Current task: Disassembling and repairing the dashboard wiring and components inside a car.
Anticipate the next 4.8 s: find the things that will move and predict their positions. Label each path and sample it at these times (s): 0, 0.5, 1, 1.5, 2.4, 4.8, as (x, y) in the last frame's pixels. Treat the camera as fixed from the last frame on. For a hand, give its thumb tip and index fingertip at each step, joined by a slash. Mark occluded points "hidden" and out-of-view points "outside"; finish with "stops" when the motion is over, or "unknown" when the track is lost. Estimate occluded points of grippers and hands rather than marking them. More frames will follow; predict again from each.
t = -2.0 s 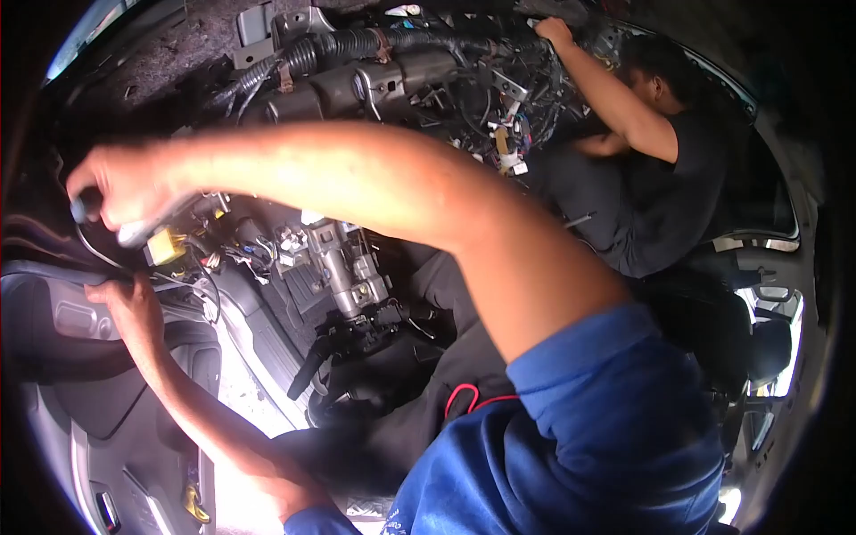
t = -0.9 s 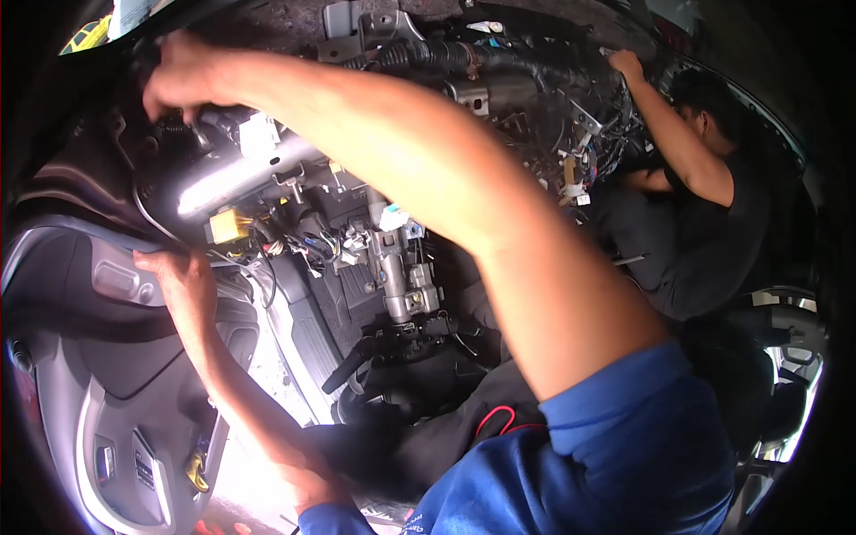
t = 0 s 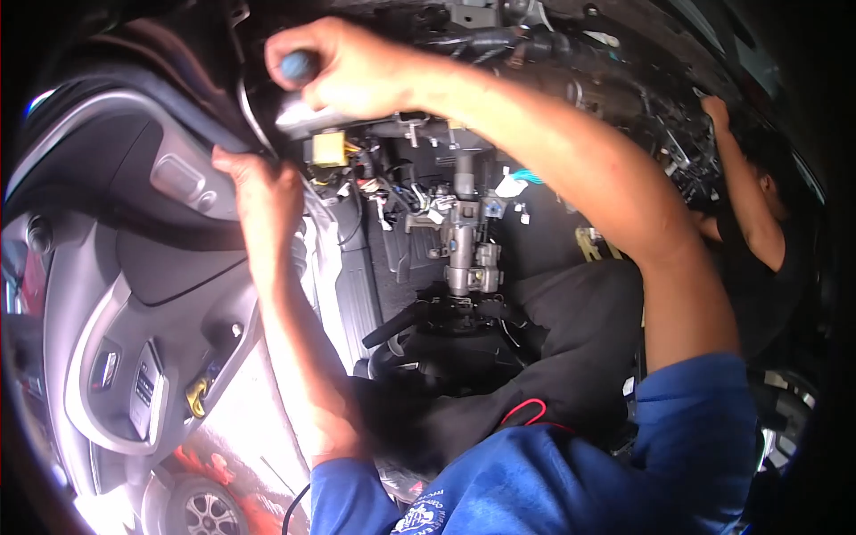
ratchet wrench with black and blue handle: (300, 67) (329, 19) (312, 22) (291, 27) hidden hidden
left hand: (274, 157)/(216, 145) (287, 151)/(240, 130) (282, 158)/(232, 143) (289, 143)/(237, 128) (287, 152)/(238, 131) (311, 150)/(246, 128)
right hand: (300, 90)/(295, 78) outside (274, 59)/(270, 31) (294, 68)/(283, 52) outside outside

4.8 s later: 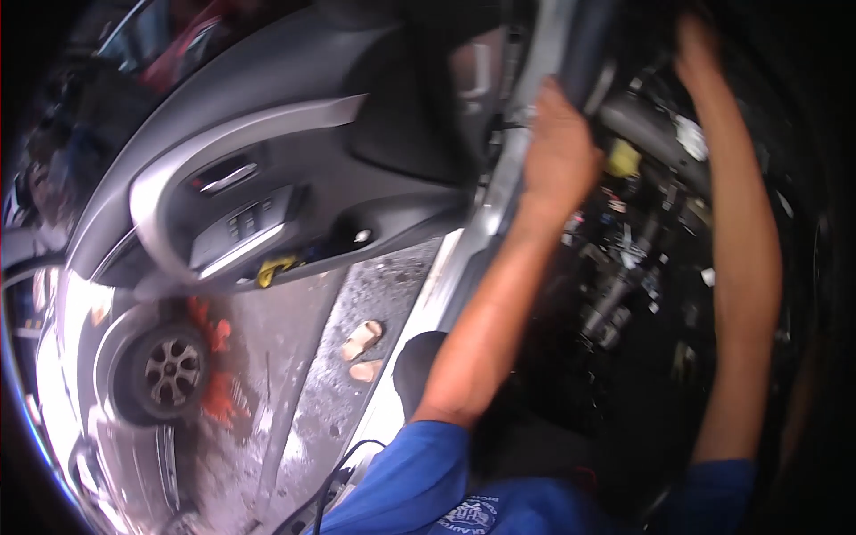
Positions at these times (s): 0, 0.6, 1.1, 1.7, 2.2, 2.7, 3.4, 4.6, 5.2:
ratchet wrench with black and blue handle: hidden hidden (632, 92) (611, 76) (596, 92) (590, 92) (622, 20) outside (634, 29)
left hand: (539, 143)/(497, 87) (332, 497)/(222, 358) unknown
right hand: (625, 3)/outside (568, 20)/(580, 37) (602, 66)/(616, 84) (586, 54)/(601, 73) (577, 60)/(590, 77) (566, 57)/(589, 81) (592, 7)/(602, 21) outside (604, 8)/(606, 18)

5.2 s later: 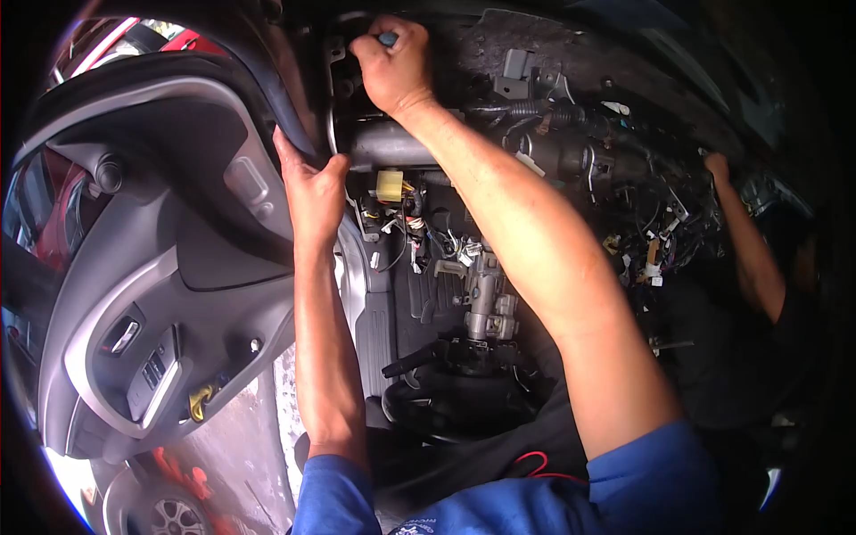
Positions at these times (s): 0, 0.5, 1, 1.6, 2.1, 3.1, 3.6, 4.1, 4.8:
ratchet wrench with black and blue handle: (385, 41) (386, 42) (387, 42) (377, 25) (400, 61) (390, 70) (381, 58) (345, 93) (395, 98)
left hand: (337, 158)/(287, 124) (332, 163)/(276, 128) (336, 160)/(276, 128) (335, 184)/(270, 134) (371, 303)/(345, 254) (374, 282)/(363, 241) (407, 262)/(401, 223) (382, 268)/(374, 230) (344, 291)/(337, 251)
right hand: (345, 43)/(358, 48) (353, 8)/(359, 17) (357, 39)/(365, 43) (350, 21)/(358, 29) (372, 49)/(379, 61) (364, 65)/(376, 75) (375, 85)/(365, 72) (347, 116)/(342, 106) (379, 115)/(374, 109)

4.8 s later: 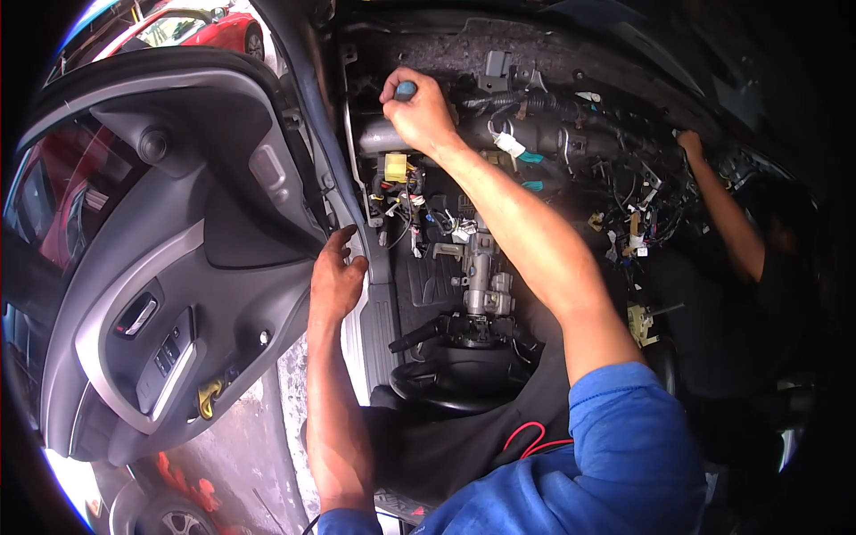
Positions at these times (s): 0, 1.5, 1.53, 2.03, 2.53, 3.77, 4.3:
ratchet wrench with black and blue handle: (404, 91) (392, 102) (389, 102) (387, 96) (410, 117) (424, 174) (410, 68)
left hand: (360, 260)/(352, 227) (366, 235)/(360, 209) (363, 236)/(357, 211) (367, 217)/(365, 194) (324, 211)/(329, 189) (376, 148)/(382, 141) (375, 119)/(379, 120)
right hand: (390, 105)/(387, 100) (393, 121)/(394, 114) (393, 121)/(394, 114) (391, 115)/(393, 110) (406, 125)/(404, 118) (418, 173)/(409, 155) (397, 82)/(392, 77)

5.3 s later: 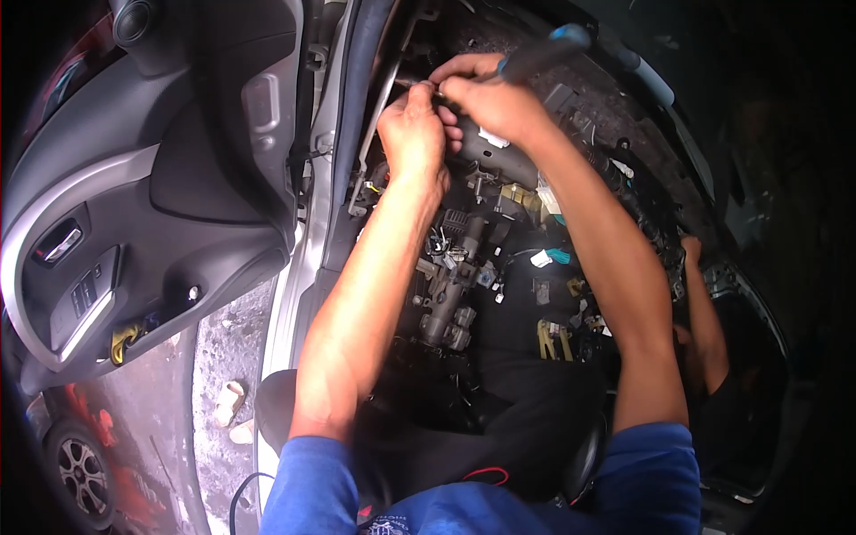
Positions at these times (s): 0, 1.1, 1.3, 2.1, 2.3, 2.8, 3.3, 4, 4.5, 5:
ratchet wrench with black and blue handle: (498, 74) (456, 147) (488, 55) (483, 70) (442, 156) (491, 65) (503, 53) (498, 59) (503, 60) (446, 157)
left hand: (429, 83)/(441, 96) (422, 74)/(437, 91) (415, 77)/(424, 93) (407, 87)/(420, 90) (411, 85)/(422, 87) (418, 83)/(431, 86) (412, 79)/(429, 91) (418, 82)/(434, 90) (416, 77)/(433, 93) (413, 79)/(426, 87)
right hand: (440, 91)/(430, 89) (433, 94)/(435, 88) (435, 73)/(433, 81) (428, 80)/(427, 87) (425, 87)/(426, 90) (431, 79)/(432, 86) (432, 78)/(432, 84) (434, 83)/(434, 84) (434, 75)/(432, 78) (426, 87)/(429, 84)

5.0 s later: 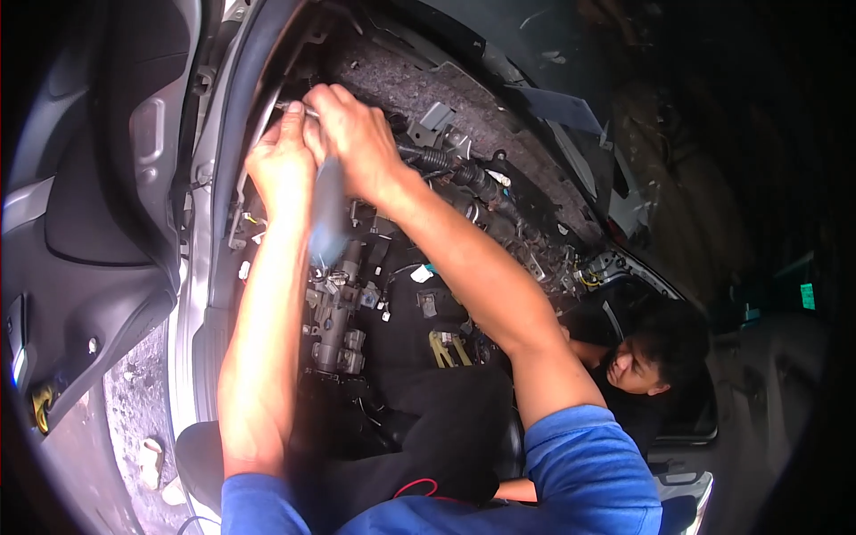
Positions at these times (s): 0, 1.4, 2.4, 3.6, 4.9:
ratchet wrench with black and blue handle: (328, 181) (372, 70) (363, 156) (372, 136) (403, 65)
left hand: (299, 100)/(312, 108) (300, 98)/(314, 112) (301, 97)/(313, 115) (296, 97)/(316, 114) (313, 100)/(331, 100)
right hand: (312, 109)/(315, 106) (313, 96)/(311, 98) (305, 92)/(319, 87) (306, 89)/(317, 88) (328, 70)/(328, 97)

